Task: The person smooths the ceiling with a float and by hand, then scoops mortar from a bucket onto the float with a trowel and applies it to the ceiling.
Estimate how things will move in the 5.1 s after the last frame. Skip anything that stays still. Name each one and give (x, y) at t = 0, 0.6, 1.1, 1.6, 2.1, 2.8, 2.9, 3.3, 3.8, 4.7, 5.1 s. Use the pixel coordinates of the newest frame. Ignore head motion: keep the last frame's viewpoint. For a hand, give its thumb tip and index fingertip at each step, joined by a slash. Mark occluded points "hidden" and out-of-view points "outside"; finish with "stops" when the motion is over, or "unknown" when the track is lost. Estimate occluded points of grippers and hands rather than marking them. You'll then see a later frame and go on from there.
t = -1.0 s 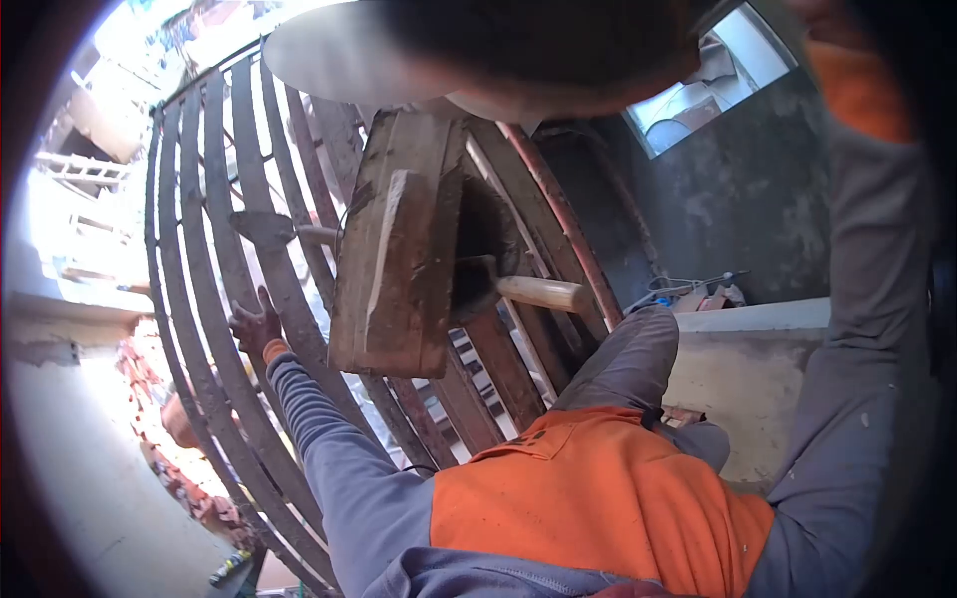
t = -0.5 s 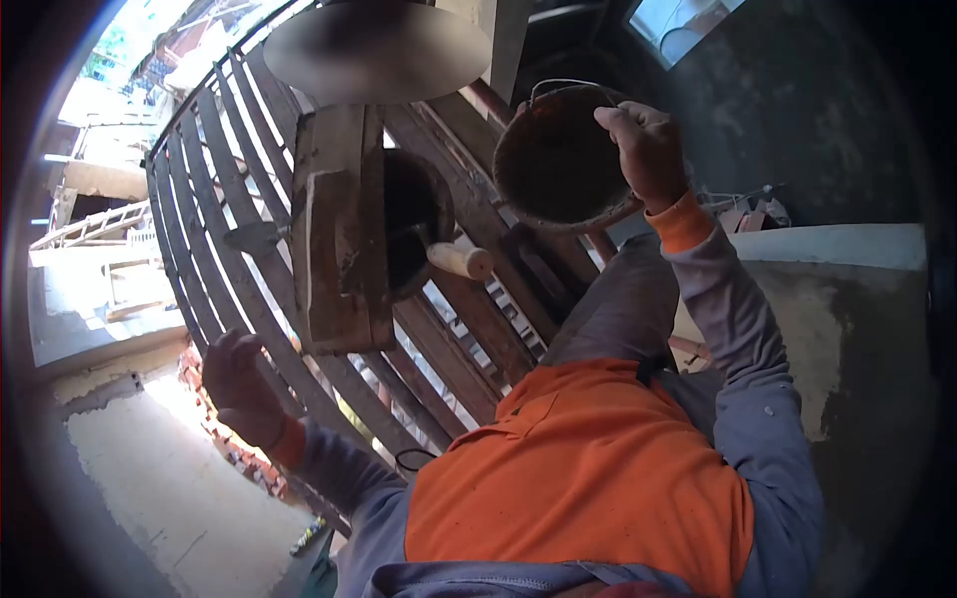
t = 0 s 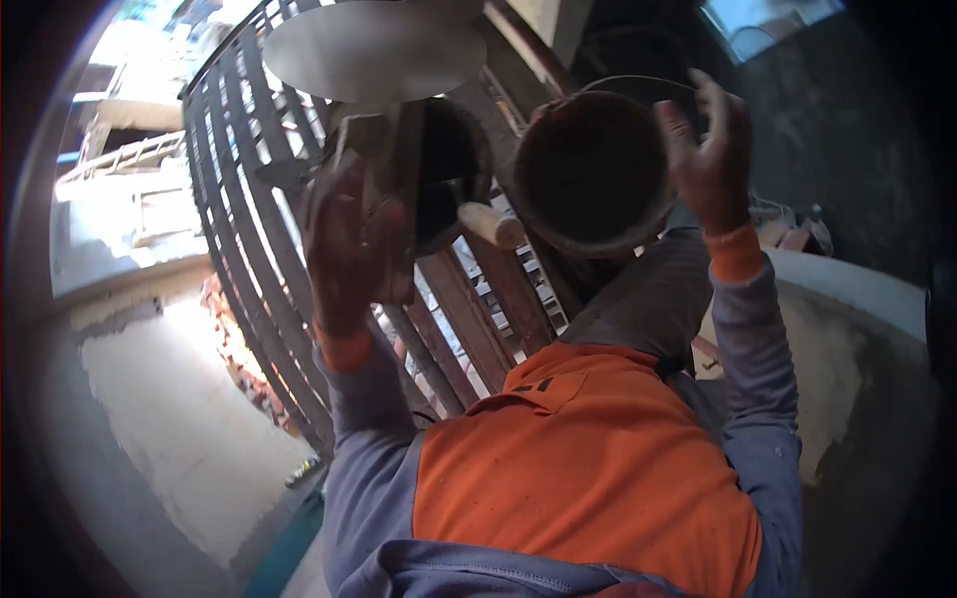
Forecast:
wooden plastering float: (374, 202) (324, 219) (368, 177) (357, 160) (357, 160) (357, 160) (357, 160) (357, 160) (357, 160) (357, 160) (371, 150)
mortar bucket with wire handle: (594, 173) (594, 173) (594, 173) (599, 173) (637, 189) (648, 201) (650, 205) (653, 194) (658, 198) (608, 180) (674, 135)
trowel with light wooden handle: (470, 214) (634, 167) (635, 193) (674, 170) (696, 227) (673, 258) (665, 264) (715, 211) (718, 200) (657, 212) (708, 158)
left hand: (408, 214)/(366, 172) (306, 196)/(274, 158) (374, 164)/(347, 127) (569, 106)/(554, 114) (634, 120)/(624, 109) (653, 144)/(647, 125) (653, 144)/(647, 125) (659, 129)/(647, 116) (672, 142)/(665, 126) (585, 118)/(574, 91) (354, 165)/(315, 143)
right hand: (656, 112)/(673, 96) (732, 207)/(718, 186) (659, 205)/(662, 206) (696, 189)/(695, 189) (729, 246)/(720, 225) (693, 293)/(687, 260) (690, 302)/(681, 268) (739, 241)/(738, 219) (739, 231)/(736, 213) (719, 160)/(708, 171) (753, 65)/(773, 98)

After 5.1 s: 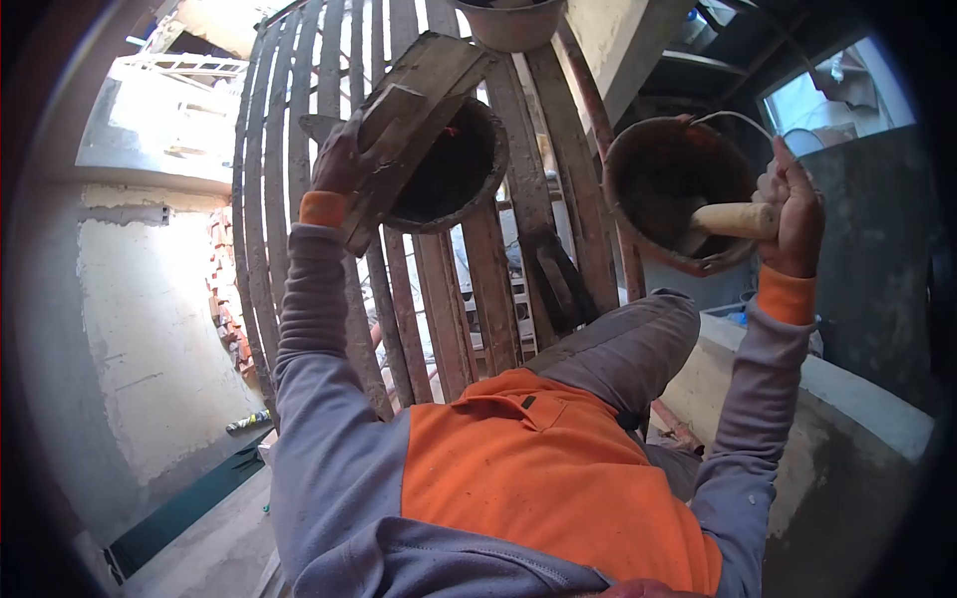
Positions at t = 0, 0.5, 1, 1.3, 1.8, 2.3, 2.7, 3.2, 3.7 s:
wooden plastering float: (407, 135) (285, 181) (305, 262) (301, 250) (275, 258) (591, 88) (688, 144) (649, 206) (645, 215)
mortar bucket with wire handle: (682, 194) (703, 191) (645, 208) (639, 209) (619, 194) hidden hidden hidden hidden
trowel with light wooden handle: (706, 220) (716, 209) (653, 224) (641, 232) hidden hidden hidden hidden hidden
left hand: (387, 141)/(359, 110) (282, 208)/(273, 206) (307, 273)/(295, 276) (306, 268)/(293, 270) (276, 266)/(266, 271) (581, 108)/(596, 86) (713, 156)/(701, 142) (664, 193)/(652, 195) (654, 203)/(646, 211)
right hand: (774, 143)/(786, 178) (742, 166)/(739, 179) (669, 194)/(673, 209) (649, 208)/(651, 218) (632, 212)/(646, 204) (745, 299)/(743, 294) (729, 437)/(727, 435) (691, 504)/(690, 504) (695, 496)/(695, 496)

